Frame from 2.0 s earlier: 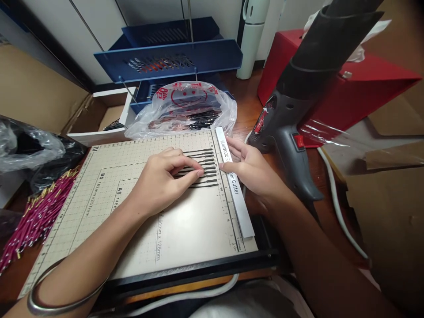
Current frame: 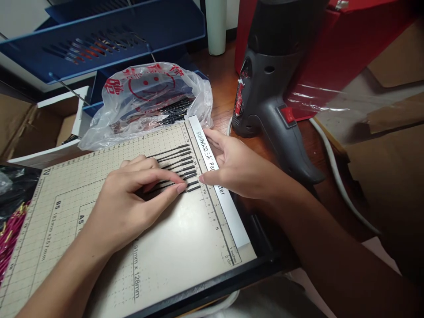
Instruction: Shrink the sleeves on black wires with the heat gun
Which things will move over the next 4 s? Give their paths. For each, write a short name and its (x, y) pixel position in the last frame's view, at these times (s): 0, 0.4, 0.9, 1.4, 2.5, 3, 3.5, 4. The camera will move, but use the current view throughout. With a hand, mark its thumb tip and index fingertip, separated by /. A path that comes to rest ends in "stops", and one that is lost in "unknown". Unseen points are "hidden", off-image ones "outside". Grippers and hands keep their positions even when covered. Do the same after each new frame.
left hand: (182, 181)/(184, 187) (182, 182)/(184, 189) (181, 186)/(184, 193) (180, 187)/(186, 194) (178, 172)/(180, 176) (177, 163)/(179, 167) (178, 164)/(179, 168) (171, 149)/(172, 153)
right hand: (199, 181)/(179, 142) (200, 180)/(178, 143) (204, 185)/(180, 144) (203, 183)/(181, 145) (199, 171)/(184, 146) unknown

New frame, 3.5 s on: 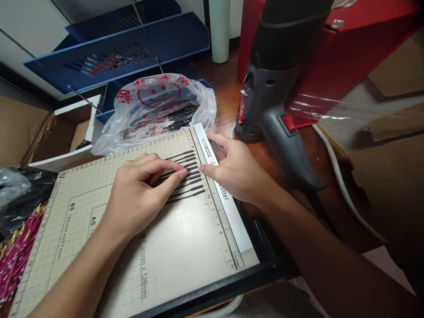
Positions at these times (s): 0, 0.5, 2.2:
left hand: (183, 169)/(185, 173) (177, 155)/(178, 159) (163, 142)/(168, 151)
right hand: (201, 172)/(186, 143) (196, 159)/(186, 135) unknown

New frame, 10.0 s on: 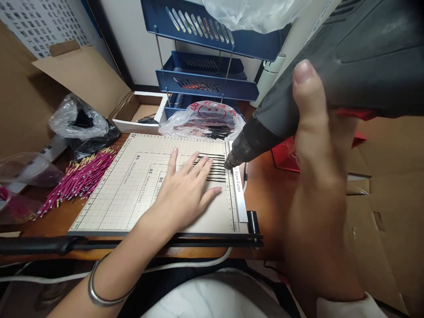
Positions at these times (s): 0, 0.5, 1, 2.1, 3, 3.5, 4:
dark gray heat gun: (344, 75) (342, 72) (347, 73) (341, 67) (332, 61) (339, 64) (337, 71)
left hand: (221, 185)/(211, 159) (221, 184)/(211, 162) (210, 166)/(202, 172) (205, 161)/(199, 166) (215, 166)/(208, 151) (196, 150)/(194, 151) (205, 149)/(198, 129)
right hand: (295, 73)/(310, 55) (288, 76)/(304, 60) (292, 73)/(310, 59) (293, 75)/(307, 63) (286, 70)/(300, 59) (292, 70)/(305, 58) (288, 74)/(299, 58)

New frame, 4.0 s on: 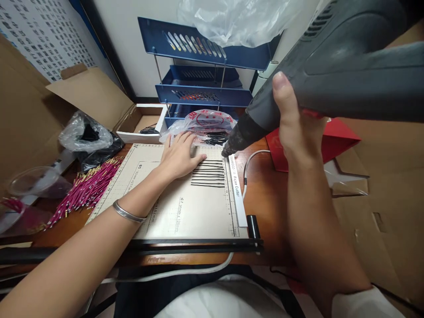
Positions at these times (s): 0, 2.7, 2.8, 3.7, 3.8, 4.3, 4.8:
dark gray heat gun: (321, 75) (348, 83) (348, 86) (326, 69) (324, 67) (339, 68) (338, 81)
left hand: (205, 154)/(197, 136) (200, 176)/(195, 182) (206, 168)/(197, 161) (205, 160)/(202, 146) (207, 164)/(204, 150) (212, 172)/(208, 156) (210, 200)/(208, 176)
right hand: (275, 81)/(286, 65) (299, 96)/(318, 73) (297, 96)/(318, 70) unknown

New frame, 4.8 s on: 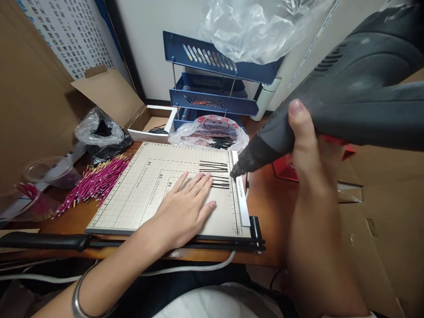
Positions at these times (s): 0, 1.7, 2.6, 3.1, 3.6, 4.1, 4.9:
dark gray heat gun: (335, 99) (311, 93) (279, 113) (278, 120) (275, 123) (276, 123) (286, 143)
row of sleeved black wires: (214, 175) (214, 170) (214, 170) (214, 170) (219, 166) stops
left hand: (215, 198)/(213, 177) (257, 163)/(238, 174) (204, 152)/(188, 159) (217, 157)/(215, 159) (216, 161)/(216, 164) stops
right hand: (293, 108)/(309, 89) (299, 121)/(288, 107) (279, 130)/(267, 114) (282, 134)/(267, 117) (226, 162)/(223, 164) (260, 150)/(275, 136) (276, 172)/(288, 161)

